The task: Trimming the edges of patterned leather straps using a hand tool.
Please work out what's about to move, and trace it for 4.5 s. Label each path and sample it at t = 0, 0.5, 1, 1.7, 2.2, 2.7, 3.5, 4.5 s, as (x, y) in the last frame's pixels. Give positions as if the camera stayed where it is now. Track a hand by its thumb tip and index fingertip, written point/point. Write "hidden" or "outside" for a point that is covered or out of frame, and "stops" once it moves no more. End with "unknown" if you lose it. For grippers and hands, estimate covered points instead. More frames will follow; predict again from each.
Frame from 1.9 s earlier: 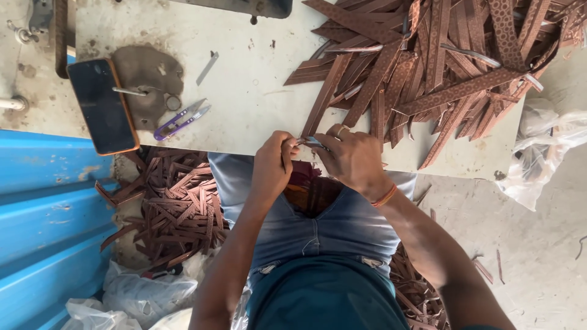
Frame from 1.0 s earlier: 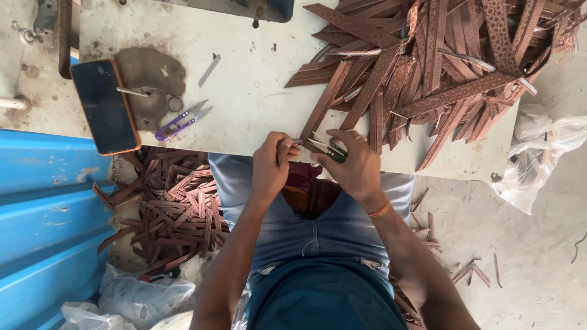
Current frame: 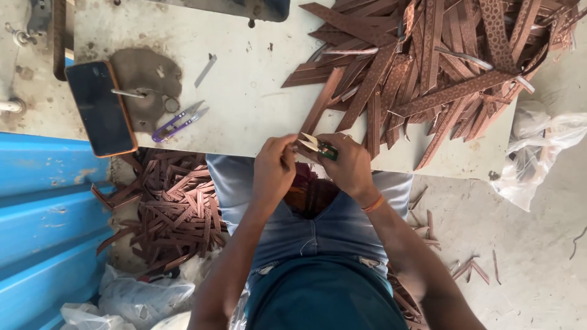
green-handled thread snips: (320, 148) (322, 155) (305, 153) (329, 162) (266, 227) (405, 205) (422, 139) (367, 127)
brown V-shaped leather strap: (310, 126) (307, 130) (306, 133) (328, 139) (170, 273) hidden hidden hidden
left hand: (291, 147)/(295, 135) (293, 152)/(286, 151) (294, 152)/(288, 152) (253, 151)/(250, 149) (260, 203)/(278, 172) (340, 208)/(338, 199) (331, 221)/(331, 214) (337, 141)/(332, 132)
right hand: (317, 153)/(320, 137) (314, 155)/(319, 139) (307, 155)/(308, 146) (325, 166)/(329, 155) (261, 233)/(246, 215) (394, 208)/(388, 195) (410, 133)/(423, 129) (354, 126)/(366, 121)

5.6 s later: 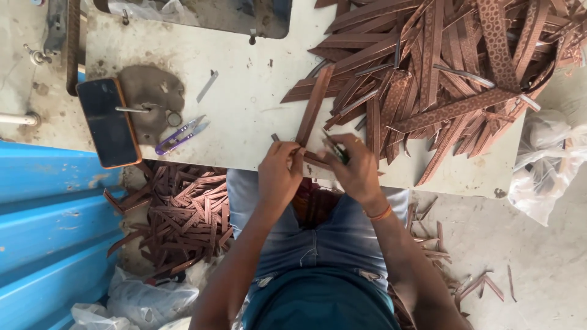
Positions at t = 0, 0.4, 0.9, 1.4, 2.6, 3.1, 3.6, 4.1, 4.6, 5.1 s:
green-handled thread snips: (335, 148) (332, 162) (309, 154) (309, 156) (307, 155) (319, 156) (325, 159) (311, 151) (305, 152) (323, 152)
left hand: (300, 152)/(300, 147) (297, 151)/(294, 151) (296, 153)/(293, 151) (294, 155)/(292, 152) (297, 156)/(290, 156) stops
right hand: (322, 150)/(330, 140) (314, 161)/(325, 140) (317, 157)/(315, 148) (311, 160)/(310, 152) (317, 156)/(313, 151) (307, 161)/(318, 146) (318, 157)/(324, 143) (319, 152)/(317, 149) (311, 154)/(311, 151) (312, 155)/(320, 145)

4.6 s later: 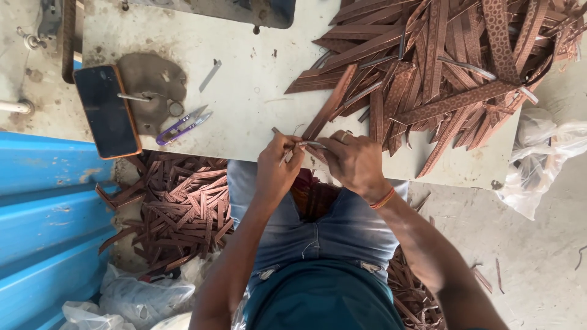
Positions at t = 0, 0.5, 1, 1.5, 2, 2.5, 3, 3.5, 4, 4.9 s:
green-handled thread snips: (315, 145) (333, 145) (337, 145) (315, 147) (316, 151) (322, 144) (367, 164) (385, 129) (440, 109) (367, 157)
brown V-shaped leather strap: (314, 127) (314, 130) (314, 129) (315, 130) (311, 130) (313, 130) (363, 140) (175, 223) hidden hidden
brown pebble-patterned V-shaped leather strap: (504, 86) (504, 86) (504, 86) (504, 86) (504, 86) (504, 86) (504, 86) (504, 86) (523, 93) (468, 132)
left hand: (302, 146)/(294, 145) (301, 145)/(295, 146) (302, 141)/(300, 138) (302, 146)/(300, 145) (298, 144)/(293, 144) (297, 143)/(292, 144) (256, 164)/(259, 163) (315, 177)/(310, 172) (318, 179)/(320, 177) (299, 162)/(315, 169)
right hand: (322, 146)/(321, 143) (322, 148)/(330, 138) (332, 148)/(337, 132) (321, 153)/(321, 140) (315, 156)/(318, 143) (317, 150)/(318, 146) (359, 165)/(360, 155) (370, 127)/(373, 125) (435, 86)/(441, 88) (379, 145)/(371, 137)

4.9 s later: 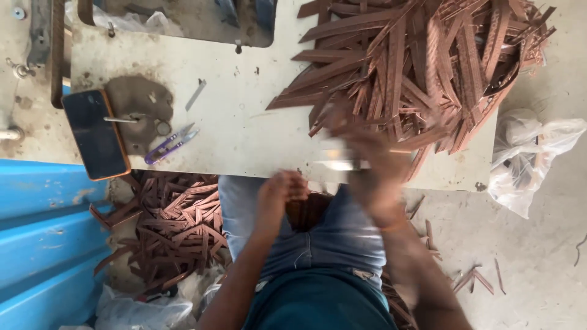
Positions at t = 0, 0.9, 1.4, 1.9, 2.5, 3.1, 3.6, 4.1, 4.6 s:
green-handled thread snips: (343, 164) (392, 150) (350, 161) (329, 169) (311, 164) (314, 163) (311, 171) (291, 166) (290, 166)
brown V-shaped leather strap: (344, 119) (309, 141) (287, 142) (284, 149) (288, 143) (283, 151) stops
brown pebble-patterned V-shaped leather strap: (435, 135) (414, 153) (407, 152) stops
left hand: (282, 173)/(299, 179) (320, 155)/(314, 139) (294, 158)/(286, 144) (278, 153)/(276, 153) (294, 155)/(280, 157) (283, 164)/(278, 164) stops
right hand: (354, 152)/(345, 145) (384, 136)/(379, 133) (342, 156)/(338, 152) (316, 167)/(316, 160) (305, 170)/(310, 157) (305, 168)/(309, 153) (300, 170)/(303, 152) (298, 167)/(294, 161) (294, 168)/(293, 162)

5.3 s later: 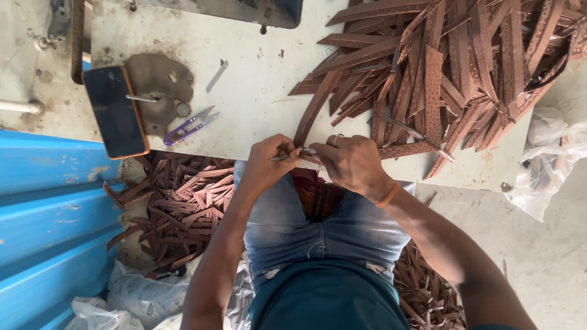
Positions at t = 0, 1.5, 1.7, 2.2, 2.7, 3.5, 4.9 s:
green-handled thread snips: (309, 151) (316, 146) (323, 153) (335, 148) (310, 150) (311, 148) (329, 149)
brown V-shaped leather strap: (301, 136) (300, 135) (300, 131) (303, 138) (303, 136) (304, 135) (315, 131)
left hand: (299, 154)/(292, 152) (298, 156)/(291, 153) (301, 150)/(295, 144) (298, 151)/(293, 153) (301, 152)/(294, 153) (300, 155)/(295, 155) (298, 154)/(299, 142)
right hand: (317, 155)/(314, 145) (317, 149)/(317, 142) (317, 155)/(326, 140) (327, 154)/(332, 136) (318, 153)/(317, 146) (319, 152)/(316, 141) (316, 157)/(327, 137)

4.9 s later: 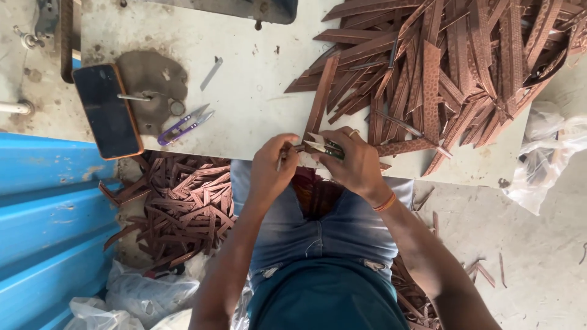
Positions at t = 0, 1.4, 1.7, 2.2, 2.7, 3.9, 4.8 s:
green-handled thread snips: (326, 147) (311, 148) (336, 146) (307, 183) (457, 141) (336, 136) (343, 148)
brown V-shaped leather strap: (312, 129) (309, 134) (308, 134) (280, 159) hidden hidden hidden
brown pebble-patterned V-shaped leather strap: (428, 142) (428, 142) (428, 142) (428, 142) (441, 141) (289, 139) (304, 142)
left hand: (295, 152)/(296, 140) (300, 153)/(291, 153) (296, 151)/(290, 153) (279, 170)/(275, 168) (314, 180)/(315, 175) (302, 146)/(290, 131) (321, 158)/(311, 156)
right hand: (313, 156)/(323, 135) (314, 151)/(319, 146) (319, 147)/(330, 130) (304, 189)/(299, 171) (439, 141)/(463, 134) (326, 137)/(332, 124) (336, 151)/(339, 136)

